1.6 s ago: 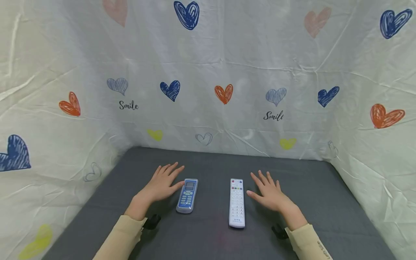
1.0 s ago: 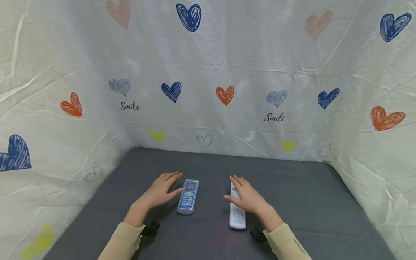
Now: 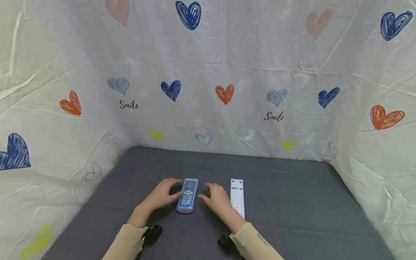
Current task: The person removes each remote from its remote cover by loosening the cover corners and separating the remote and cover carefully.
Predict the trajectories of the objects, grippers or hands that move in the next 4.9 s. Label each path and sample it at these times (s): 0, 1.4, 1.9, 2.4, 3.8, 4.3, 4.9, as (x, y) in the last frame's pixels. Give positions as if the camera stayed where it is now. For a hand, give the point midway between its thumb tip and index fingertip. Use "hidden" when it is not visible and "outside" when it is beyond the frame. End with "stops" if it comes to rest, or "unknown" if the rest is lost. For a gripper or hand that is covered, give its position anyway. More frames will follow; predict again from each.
blue and white remote control: (188, 195) (188, 194) (189, 190) (190, 186) (189, 183) (190, 187) (190, 189)
translucent silicone remote cover: (187, 196) (188, 195) (188, 192) (190, 187) (189, 183) (190, 187) (190, 189)
right hand: (191, 188) (182, 192) (183, 189) (184, 186) (187, 183) stops

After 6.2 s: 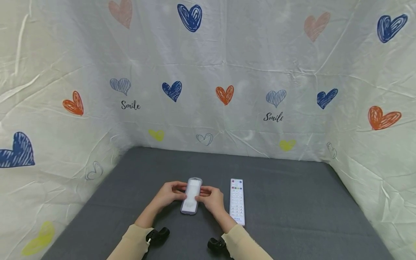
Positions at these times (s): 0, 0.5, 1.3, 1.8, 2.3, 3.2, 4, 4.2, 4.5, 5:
blue and white remote control: (192, 196) (191, 197) (192, 196) (191, 196) (192, 196) (194, 187) stops
translucent silicone remote cover: (192, 196) (191, 197) (192, 197) (191, 197) (192, 196) (194, 188) stops
left hand: (176, 188) (176, 189) (178, 180) (180, 179) (181, 177) (182, 169) (180, 173) stops
right hand: (186, 190) (186, 191) (187, 191) (187, 191) (187, 191) (189, 186) (188, 185) (188, 184) (189, 178) (188, 174)

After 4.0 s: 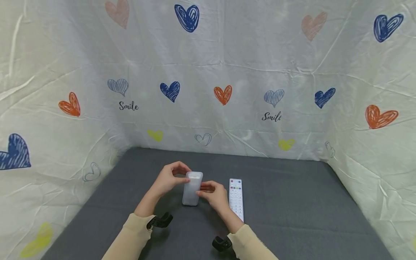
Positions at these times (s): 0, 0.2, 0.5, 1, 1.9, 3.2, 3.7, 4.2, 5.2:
left hand: (179, 173) (178, 173) (178, 174) (178, 175) (177, 176) (175, 178) (174, 179) stops
right hand: (187, 185) (187, 185) (188, 179) (187, 174) (187, 174) (186, 175) (185, 176) (184, 176) (184, 179)

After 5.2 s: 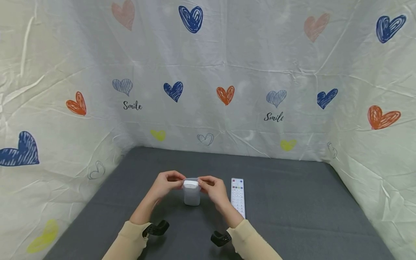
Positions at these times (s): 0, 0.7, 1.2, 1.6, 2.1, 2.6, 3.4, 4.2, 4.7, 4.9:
left hand: (174, 178) (173, 182) (173, 184) (173, 185) (173, 187) (174, 187) (173, 189) (173, 190) stops
right hand: (187, 178) (186, 181) (187, 182) (187, 183) (187, 184) (187, 185) (187, 188) (187, 191) stops

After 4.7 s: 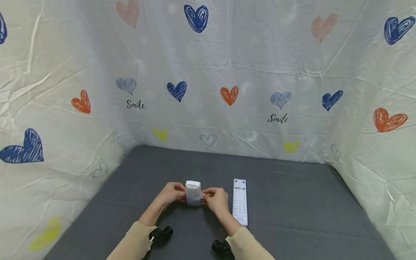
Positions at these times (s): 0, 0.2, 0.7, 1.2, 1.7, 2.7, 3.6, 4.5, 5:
right hand: (191, 192) (191, 192) (191, 195) (191, 195) (191, 194) (192, 186) (185, 178) (187, 180) (192, 176)

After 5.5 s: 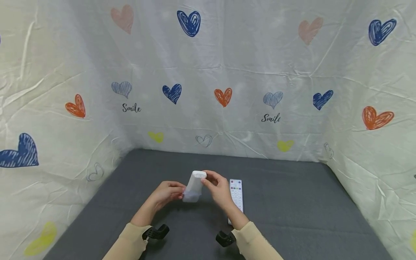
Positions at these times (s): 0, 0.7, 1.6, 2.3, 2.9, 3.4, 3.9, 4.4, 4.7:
translucent silicone remote cover: (191, 196) (189, 197) (190, 196) (192, 196) (190, 192) (187, 187) (183, 183) stops
left hand: (175, 187) (172, 189) (171, 191) (173, 190) (171, 185) (169, 181) stops
right hand: (190, 175) (191, 175) (191, 174) (193, 173) (192, 174) (191, 178) (192, 180) (190, 184) (188, 189)

